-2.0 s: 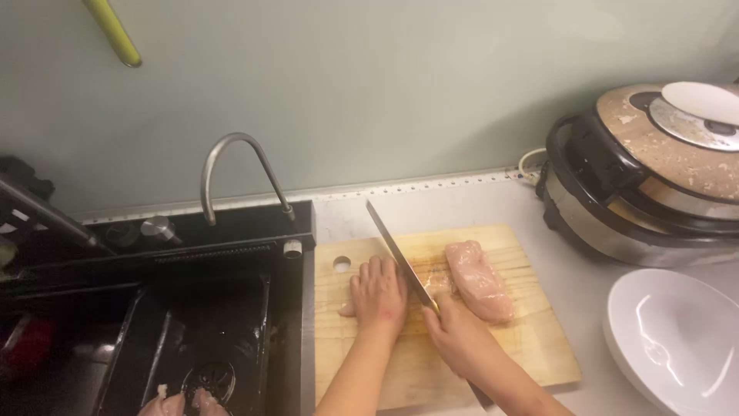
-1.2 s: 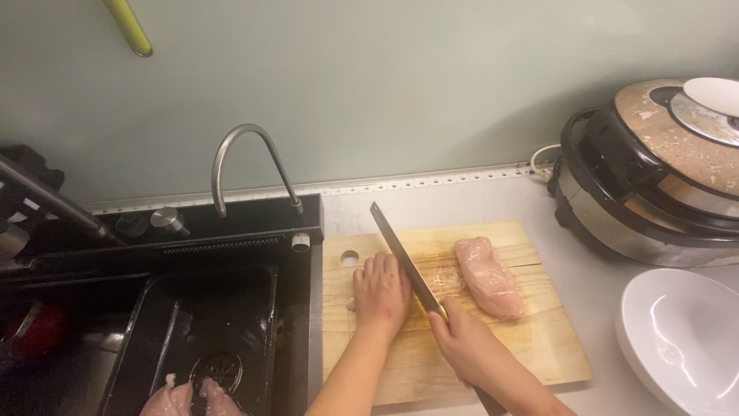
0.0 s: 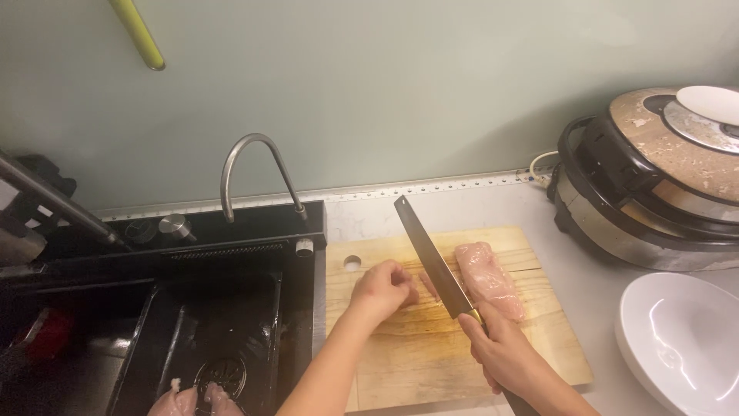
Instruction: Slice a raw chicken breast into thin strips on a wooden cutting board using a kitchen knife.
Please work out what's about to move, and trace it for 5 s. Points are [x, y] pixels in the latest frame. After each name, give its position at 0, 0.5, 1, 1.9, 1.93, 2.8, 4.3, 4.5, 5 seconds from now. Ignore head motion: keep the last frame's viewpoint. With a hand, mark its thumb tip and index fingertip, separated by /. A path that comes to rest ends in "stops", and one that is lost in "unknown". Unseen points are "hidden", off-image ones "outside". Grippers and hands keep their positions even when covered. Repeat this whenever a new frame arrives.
kitchen knife with black handle: [448, 288] [427, 301] [409, 290] [414, 310] [412, 308] [409, 312] [422, 310] [413, 296] [473, 284]
piece of raw chicken breast: [394, 290] [389, 286] [379, 295] stops
left hand: [409, 285]/[404, 281] [386, 274]/[380, 275] [393, 278]/[386, 276] [388, 284]/[381, 280] [388, 285]/[381, 279] [380, 285]/[373, 286] [392, 280]/[387, 278] [394, 283]/[390, 280] [392, 295]/[385, 294]
right hand: [459, 314]/[461, 324] [444, 331]/[454, 346] [415, 305]/[418, 272] [430, 338]/[444, 347] [426, 334]/[439, 340] [425, 342]/[435, 358] [435, 339]/[439, 355] [417, 311]/[426, 328] [493, 296]/[479, 319]

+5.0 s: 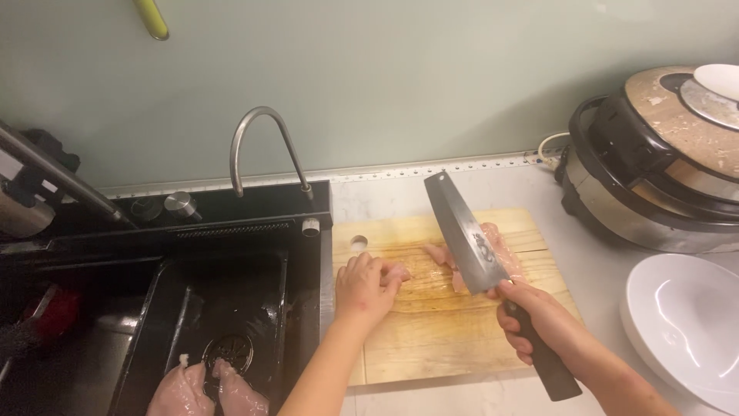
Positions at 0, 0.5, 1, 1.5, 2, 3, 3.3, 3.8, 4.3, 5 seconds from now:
kitchen knife with black handle: [482, 266] [444, 286] [463, 280] [431, 301] [417, 280] [440, 284] [450, 274] [471, 322] [488, 324] [459, 280]
thin raw chicken strip: hidden hidden hidden hidden hidden hidden hidden hidden [392, 280] [586, 272]
left hand: [400, 277]/[393, 276] [399, 269]/[390, 266] [402, 264]/[402, 269] [397, 271]/[391, 275] [398, 275]/[393, 273] [398, 274]/[400, 272] [394, 285]/[404, 272] [371, 305]/[362, 271] [389, 298]/[383, 267] [610, 288]/[608, 250]
right hand: [501, 277]/[486, 300] [462, 317]/[463, 332] [474, 306]/[482, 325] [447, 331]/[454, 344] [424, 298]/[435, 310] [454, 304]/[455, 319] [464, 298]/[468, 307] [511, 380]/[530, 392] [525, 374]/[533, 415] [476, 318]/[478, 344]

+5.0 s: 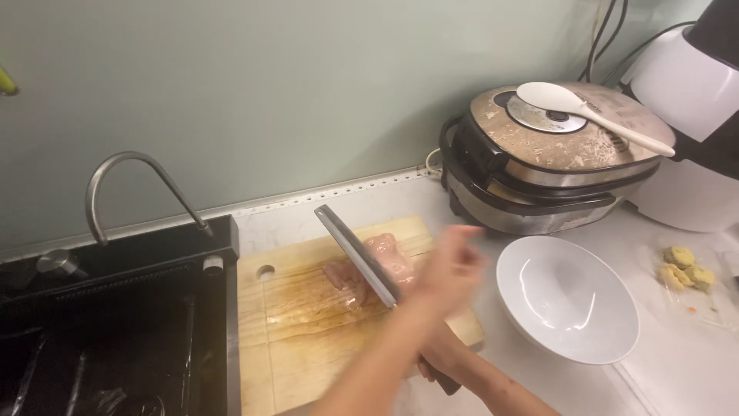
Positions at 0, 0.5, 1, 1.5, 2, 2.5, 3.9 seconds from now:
kitchen knife with black handle: [378, 283] [410, 274] [398, 285] [382, 333] [399, 312] [411, 334] [401, 293]
thin raw chicken strip: [471, 254] [540, 298] stops
thin raw chicken strip: hidden [347, 271] [349, 272] [334, 284] [319, 296] [319, 296] [329, 287]
left hand: [482, 264]/[477, 233] [327, 274]/[335, 247] [347, 284]/[345, 260] [307, 325]/[282, 289] [304, 334]/[286, 306] [304, 329]/[288, 304] [333, 292]/[328, 277]
right hand: [395, 314]/[402, 337] [432, 302]/[434, 331] [420, 313]/[427, 343] [417, 360]/[437, 366] [430, 367]/[451, 386] [445, 373]/[468, 395] [423, 323]/[433, 354]

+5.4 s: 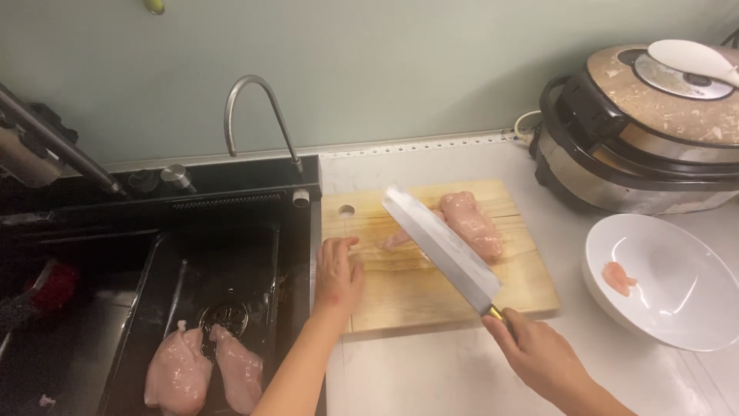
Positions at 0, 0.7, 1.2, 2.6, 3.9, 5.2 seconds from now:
kitchen knife with black handle: [465, 273] [473, 294] [480, 260] [496, 238] [479, 274] [476, 239]
thin raw chicken strip: [396, 240] [396, 240] [404, 243] [660, 324] stops
thin raw chicken strip: hidden hidden hidden [434, 226] [383, 246] [415, 226]
left hand: [356, 264]/[354, 242] [366, 253]/[362, 226] [399, 244]/[393, 224] [427, 245]/[432, 231] [374, 251]/[374, 239] [407, 234]/[408, 237]
right hand: [485, 318]/[498, 339] [499, 333]/[521, 359] [507, 300]/[512, 335] [513, 269]/[515, 305] [507, 322]/[519, 346] [500, 260]/[500, 296]

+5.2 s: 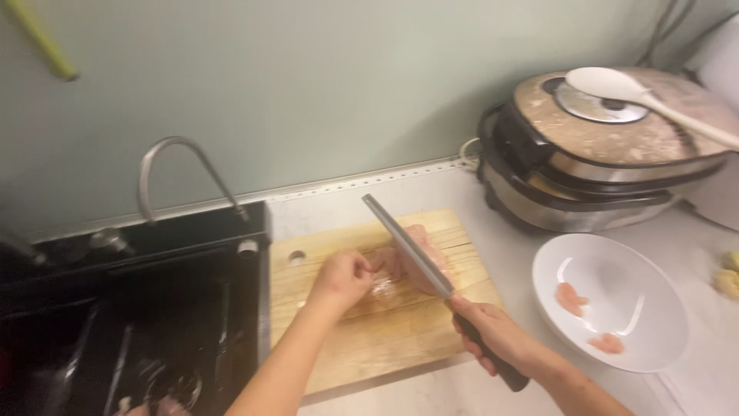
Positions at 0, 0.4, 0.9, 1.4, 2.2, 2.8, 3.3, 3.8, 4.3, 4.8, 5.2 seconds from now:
kitchen knife with black handle: [433, 275] [455, 277] [455, 279] [434, 308] [434, 313] [435, 328] [450, 286] [447, 291] [468, 284] [466, 286] [418, 325]
thin raw chicken strip: [375, 265] [585, 295] stops
thin raw chicken strip: hidden [392, 261] [382, 258] [354, 286] [354, 286] [355, 285] [356, 284] [434, 243] [597, 331] stops
thin raw chicken strip: hidden hidden hidden hidden hidden [395, 264] [395, 264] [401, 253] [407, 242] [364, 267] [357, 277]
left hand: [367, 275]/[368, 279] [586, 302]/[587, 252] [378, 263]/[371, 248] [320, 292]/[319, 285] [330, 312]/[326, 298] [329, 308]/[326, 289] [352, 290]/[348, 277] [436, 250]/[447, 239] [404, 242]/[412, 231] [367, 268]/[367, 264] [321, 303]/[328, 294]
right hand: [458, 296]/[463, 333] [489, 324]/[490, 346] [474, 305]/[481, 344] [467, 360]/[475, 360] [462, 364]/[486, 391] [469, 375]/[485, 393] [474, 322]/[485, 361] [468, 323]/[474, 359] [488, 319]/[491, 357] [486, 318]/[491, 357] [446, 361]/[469, 378]

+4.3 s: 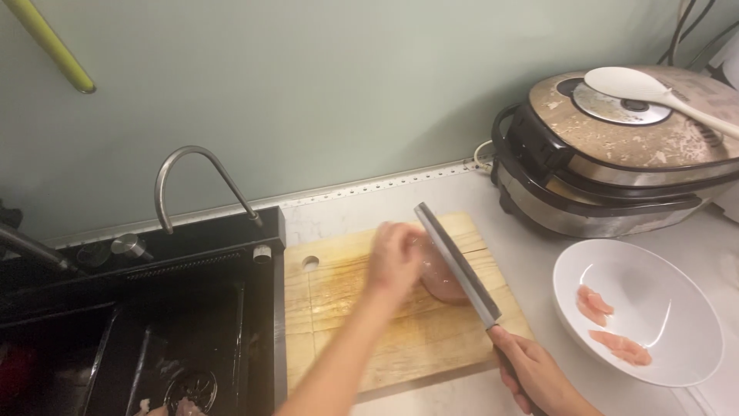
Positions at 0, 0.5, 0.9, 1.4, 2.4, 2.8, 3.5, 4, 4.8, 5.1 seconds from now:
kitchen knife with black handle: [477, 292] [475, 294] [425, 334] [444, 340] [429, 342] [456, 310] [453, 301] [479, 297] [450, 285] [435, 315]
thin raw chicken strip: [413, 250] [370, 275] [363, 286] [351, 302] [351, 302] [360, 299] [428, 276] [609, 306] stops
left hand: [411, 249]/[419, 238] [373, 275]/[373, 272] [327, 311]/[334, 302] [320, 318]/[327, 303] [316, 301]/[314, 289] [347, 293]/[346, 274] [432, 277]/[430, 275] [493, 257]/[516, 248] [358, 310]/[336, 273] [339, 327]/[324, 301]
right hand: [498, 329]/[501, 368] [496, 328]/[501, 368] [454, 373]/[478, 390] [476, 381]/[490, 389] [463, 386]/[483, 394] [482, 358]/[500, 396] [476, 335]/[488, 373] [496, 329]/[500, 366] [480, 338]/[491, 371] [467, 368]/[494, 397]

